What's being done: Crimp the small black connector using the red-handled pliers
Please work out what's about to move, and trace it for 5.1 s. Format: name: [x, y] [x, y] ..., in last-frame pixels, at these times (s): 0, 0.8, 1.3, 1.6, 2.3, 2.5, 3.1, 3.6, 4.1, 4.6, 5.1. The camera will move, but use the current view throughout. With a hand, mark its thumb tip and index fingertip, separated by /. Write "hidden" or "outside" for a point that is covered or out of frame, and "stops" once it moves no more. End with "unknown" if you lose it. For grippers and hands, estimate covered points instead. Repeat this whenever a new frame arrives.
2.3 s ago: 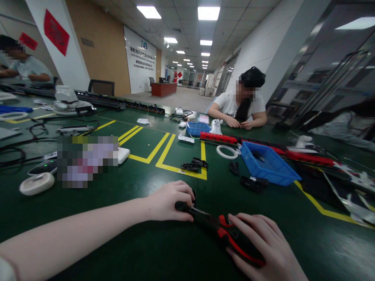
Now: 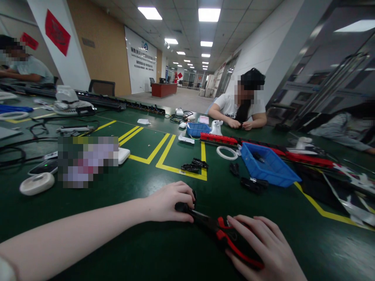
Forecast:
red-handled pliers: [223, 231] [226, 231] [224, 229] [225, 230] [228, 228] [228, 228] [230, 223] [234, 215] [233, 212] [239, 216] [239, 216]
small black connector: [186, 205] [187, 205] [187, 206] [187, 206] [187, 207] [187, 207] [189, 207] [188, 208] [189, 213] stops
right hand: [236, 245]/[229, 217] [237, 244]/[231, 217] [239, 238]/[229, 218] [238, 240]/[230, 218] [240, 240]/[233, 216] [240, 239]/[234, 216] [239, 236]/[235, 212] [239, 230]/[241, 206] [236, 225]/[233, 205] [202, 204]/[196, 203] [206, 211]/[199, 211]

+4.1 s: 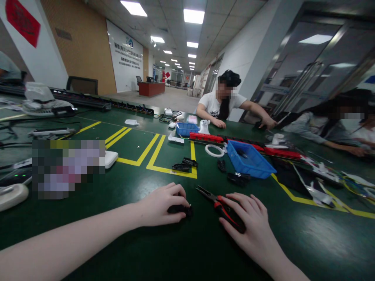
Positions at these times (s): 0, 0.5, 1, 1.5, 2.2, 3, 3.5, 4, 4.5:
right hand: [224, 216]/[221, 198] [194, 201]/[188, 200] [197, 207]/[191, 207] [196, 205]/[191, 209] [193, 204]/[191, 209] [191, 207]/[190, 211] [193, 205]/[191, 210] [192, 206]/[190, 210] [191, 205]/[189, 208]

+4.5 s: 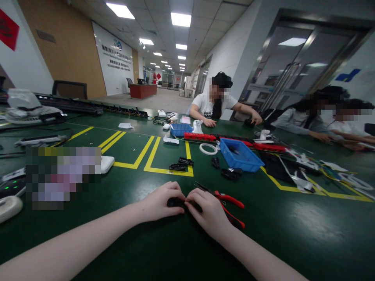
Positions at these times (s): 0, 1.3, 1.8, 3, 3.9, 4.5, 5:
red-handled pliers: [221, 201] [221, 201] [216, 198] [211, 207] [212, 209] [211, 210] [211, 213]
left hand: [184, 211]/[186, 204] [182, 209]/[182, 206] [179, 208]/[189, 200] [181, 204]/[185, 200] [179, 203]/[185, 201] [178, 205]/[187, 201] [179, 211]/[192, 199]
right hand: [189, 202]/[187, 204] [188, 204]/[183, 198] [214, 207]/[216, 189] [214, 216]/[210, 199] [216, 217]/[211, 201] [215, 219]/[209, 203] [215, 222]/[209, 207]

